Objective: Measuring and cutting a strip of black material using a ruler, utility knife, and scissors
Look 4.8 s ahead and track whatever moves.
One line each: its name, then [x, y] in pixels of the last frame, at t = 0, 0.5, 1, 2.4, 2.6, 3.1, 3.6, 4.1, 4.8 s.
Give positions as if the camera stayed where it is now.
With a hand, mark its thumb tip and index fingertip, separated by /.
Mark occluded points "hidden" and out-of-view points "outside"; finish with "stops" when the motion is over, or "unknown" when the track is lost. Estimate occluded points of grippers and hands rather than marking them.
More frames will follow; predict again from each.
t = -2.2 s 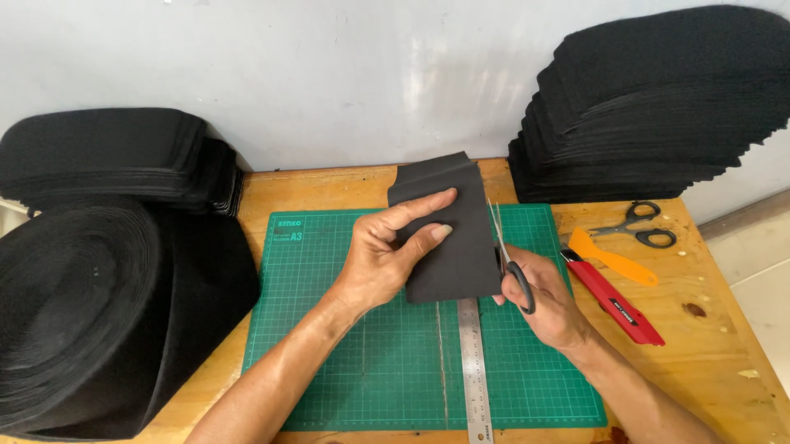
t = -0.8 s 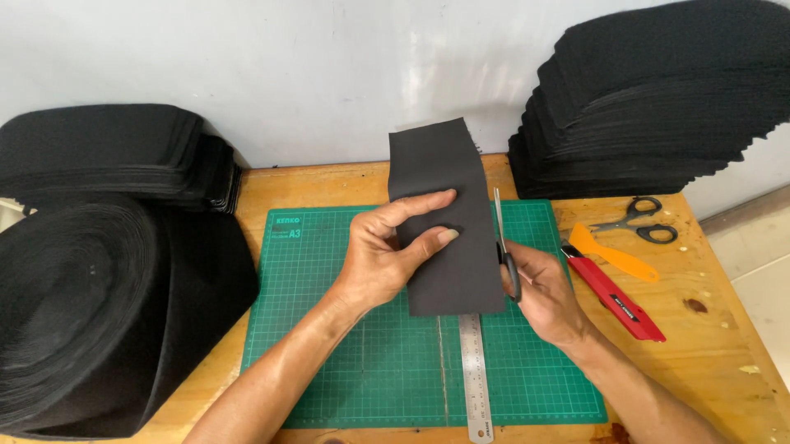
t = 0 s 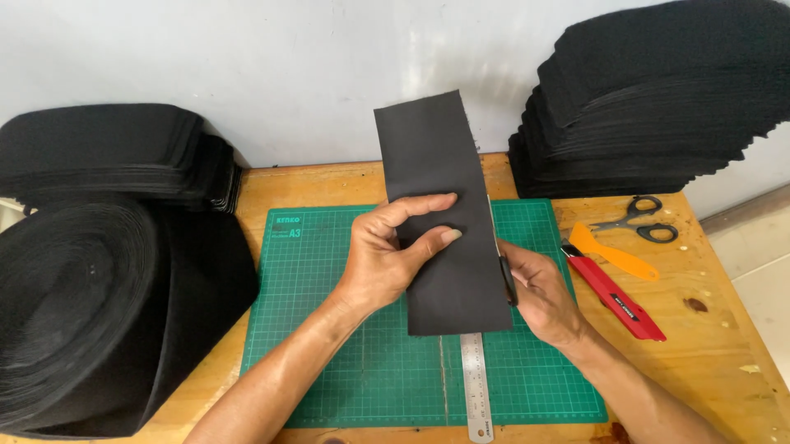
strip of black fabric: [444, 217] [445, 216] [450, 223] [421, 222] [429, 226] [445, 235] [443, 233] [451, 243] [451, 245]
left hand: [455, 232]/[449, 195] [449, 226]/[446, 194] [456, 235]/[456, 203] [429, 211]/[422, 182] [439, 219]/[433, 185] [454, 231]/[450, 195] [449, 228]/[445, 193] [462, 241]/[458, 205] [456, 231]/[457, 198]
right hand: [478, 266]/[474, 283] [487, 267]/[484, 285] [488, 258]/[481, 280] [499, 266]/[486, 284] [481, 286]/[466, 290] [490, 276]/[476, 284] [488, 274]/[475, 281] [494, 274]/[481, 281] [491, 268]/[478, 275]

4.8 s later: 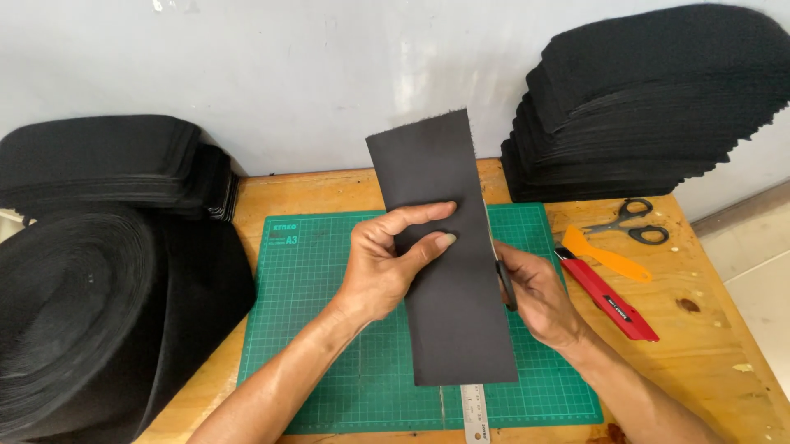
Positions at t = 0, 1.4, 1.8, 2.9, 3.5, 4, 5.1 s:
strip of black fabric: [444, 249] [410, 228] [435, 243] [448, 255] [451, 257] [456, 271] [451, 276]
black-handled scissors: [499, 260] [511, 243] [493, 264] hidden hidden hidden [504, 262]
left hand: [448, 235]/[449, 203] [416, 209]/[408, 190] [440, 227]/[432, 203] [456, 239]/[452, 212] [450, 234]/[451, 214] [455, 245]/[455, 210] [457, 253]/[458, 211]
right hand: [483, 271]/[471, 278] [509, 266]/[492, 278] [481, 284]/[478, 297] unknown

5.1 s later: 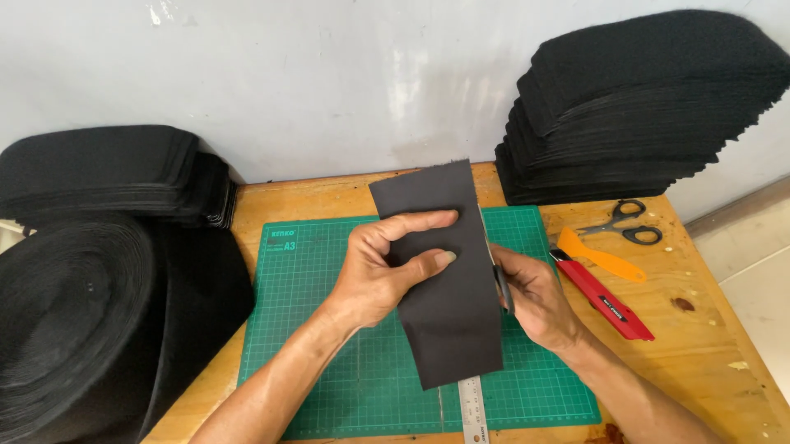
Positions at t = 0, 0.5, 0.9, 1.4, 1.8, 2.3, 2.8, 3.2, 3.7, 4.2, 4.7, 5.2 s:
strip of black fabric: [444, 279] [441, 271] [446, 278] [455, 280] [449, 288] [452, 292] [453, 299] [455, 296] [455, 299] [450, 299] [401, 262] [369, 271]
black-handled scissors: [496, 264] [495, 268] [497, 263] [505, 273] [498, 267] [500, 259] [505, 258] [504, 252] [502, 251] [499, 249] [552, 213] [572, 203]
left hand: [450, 256]/[450, 214] [443, 242]/[444, 209] [449, 249]/[449, 212] [455, 260]/[450, 215] [446, 248]/[447, 220] [452, 253]/[454, 227] [458, 263]/[462, 232] [459, 263]/[462, 232] [459, 263]/[462, 232] [456, 260]/[459, 231] [409, 230]/[408, 199] [376, 239]/[374, 206]
right hand: [491, 294]/[479, 300] [485, 290]/[474, 301] [483, 278]/[472, 289] [490, 286]/[472, 290] [494, 285]/[472, 288] [489, 278]/[469, 282] [485, 266]/[471, 274] [484, 262]/[479, 280] [486, 263]/[491, 288] [482, 261]/[489, 286] [571, 233]/[510, 253] [591, 233]/[528, 236]

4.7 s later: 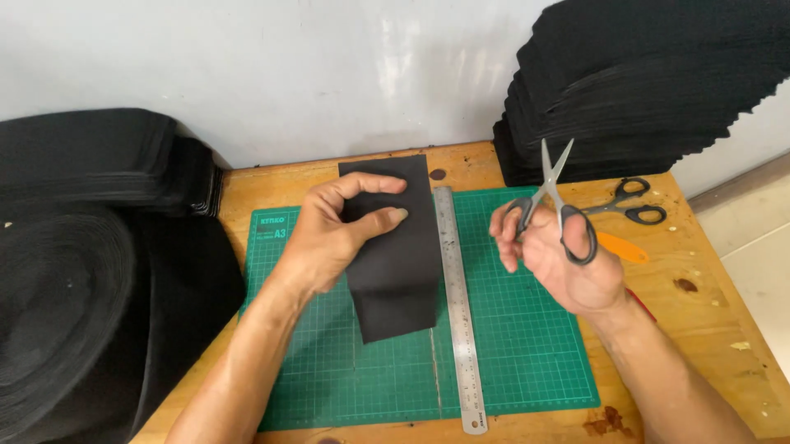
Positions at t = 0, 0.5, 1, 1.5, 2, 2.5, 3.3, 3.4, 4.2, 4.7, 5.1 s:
strip of black fabric: [393, 252] [361, 261] [376, 262] [404, 273] [418, 259] [407, 305] [412, 257] [402, 240] [372, 232] stops
black-handled scissors: [552, 197] [573, 187] [533, 206] [541, 206] [502, 220] [474, 244] [478, 237] [479, 238] [454, 272] stops
left hand: [401, 218]/[399, 185] [366, 228]/[364, 192] [388, 233]/[359, 143] [424, 250]/[430, 228] [428, 241]/[405, 198] [450, 277]/[436, 246] [449, 254]/[449, 241] [433, 242]/[430, 231] [411, 227]/[403, 217] stops
right hand: [571, 219]/[507, 240] [594, 220]/[526, 223] [520, 243]/[505, 239] [511, 238]/[534, 205] [484, 253]/[507, 223] [460, 273]/[484, 239] [459, 262]/[485, 237] [464, 262]/[470, 247] [452, 298]/[450, 304] [451, 298]/[447, 307] [454, 295]/[461, 312]

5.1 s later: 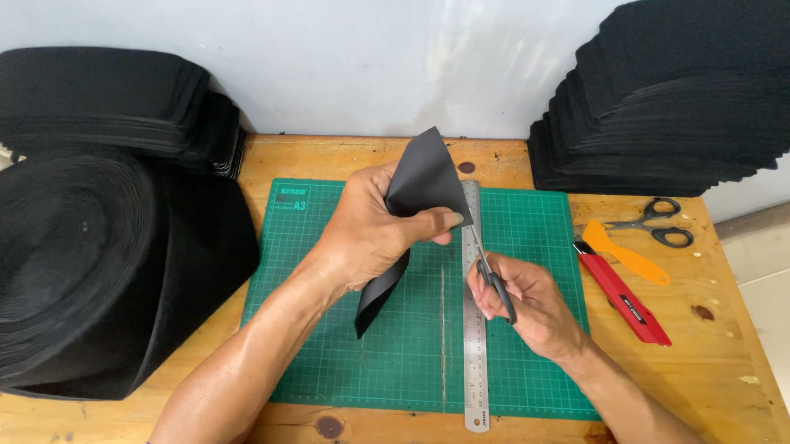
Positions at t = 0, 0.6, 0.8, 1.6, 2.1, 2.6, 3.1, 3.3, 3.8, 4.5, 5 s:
strip of black fabric: [415, 213] [418, 215] [420, 217] [424, 224] [427, 226] [432, 231] [433, 231] [433, 232] [426, 228] [422, 224] [415, 217]
black-handled scissors: [488, 268] [486, 264] [491, 271] [492, 267] [490, 260] [493, 263] [493, 263] [493, 262] [495, 264] [506, 260] [490, 269]
left hand: [458, 218]/[451, 209] [462, 219]/[456, 208] [464, 222]/[455, 211] [471, 234]/[479, 191] [474, 239]/[466, 233] [478, 247]/[469, 239] [481, 248]/[473, 238] [481, 248]/[473, 237] [475, 243]/[466, 236] [471, 233]/[468, 220] [460, 220]/[450, 209]
right hand: [487, 291]/[490, 309] [480, 289]/[481, 306] [493, 288]/[480, 305] [491, 290]/[483, 301] [486, 282]/[484, 298] [485, 286]/[486, 298] [485, 286]/[483, 297] [487, 284]/[489, 300] [488, 287]/[487, 298] [502, 285]/[492, 295] [486, 293]/[482, 303]

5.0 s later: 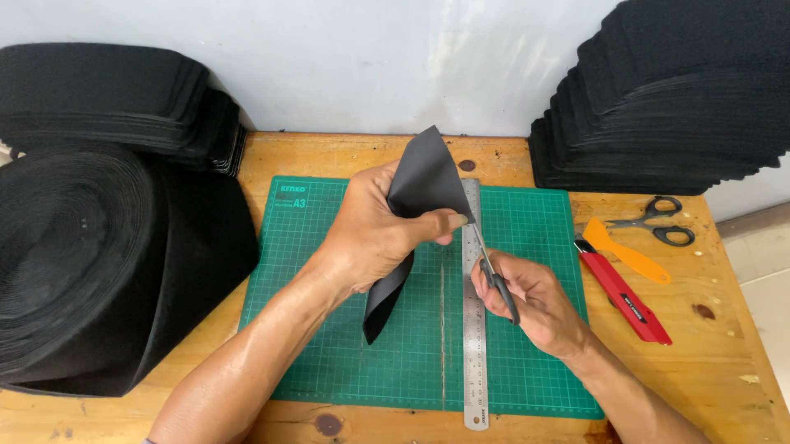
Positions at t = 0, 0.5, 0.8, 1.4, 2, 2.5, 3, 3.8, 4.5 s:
strip of black fabric: [415, 215] [416, 214] [418, 214] [417, 215] [417, 218] [420, 220] [422, 223] [412, 233] [425, 253]
black-handled scissors: [490, 268] [488, 265] [492, 267] [489, 267] [491, 269] [490, 268] [491, 266] [537, 234] [496, 270]
left hand: [460, 218]/[450, 207] [460, 218]/[457, 196] [462, 216]/[458, 192] [460, 219]/[466, 181] [460, 223]/[470, 178] [467, 228]/[474, 179] [470, 233]/[475, 183] [439, 179]/[451, 169] [465, 215]/[449, 205]
right hand: [486, 291]/[482, 301] [482, 288]/[481, 301] [491, 290]/[485, 306] [490, 285]/[484, 305] [486, 291]/[483, 303] [483, 292]/[486, 302] [486, 289]/[486, 300] [541, 259]/[531, 285] [493, 287]/[483, 297]

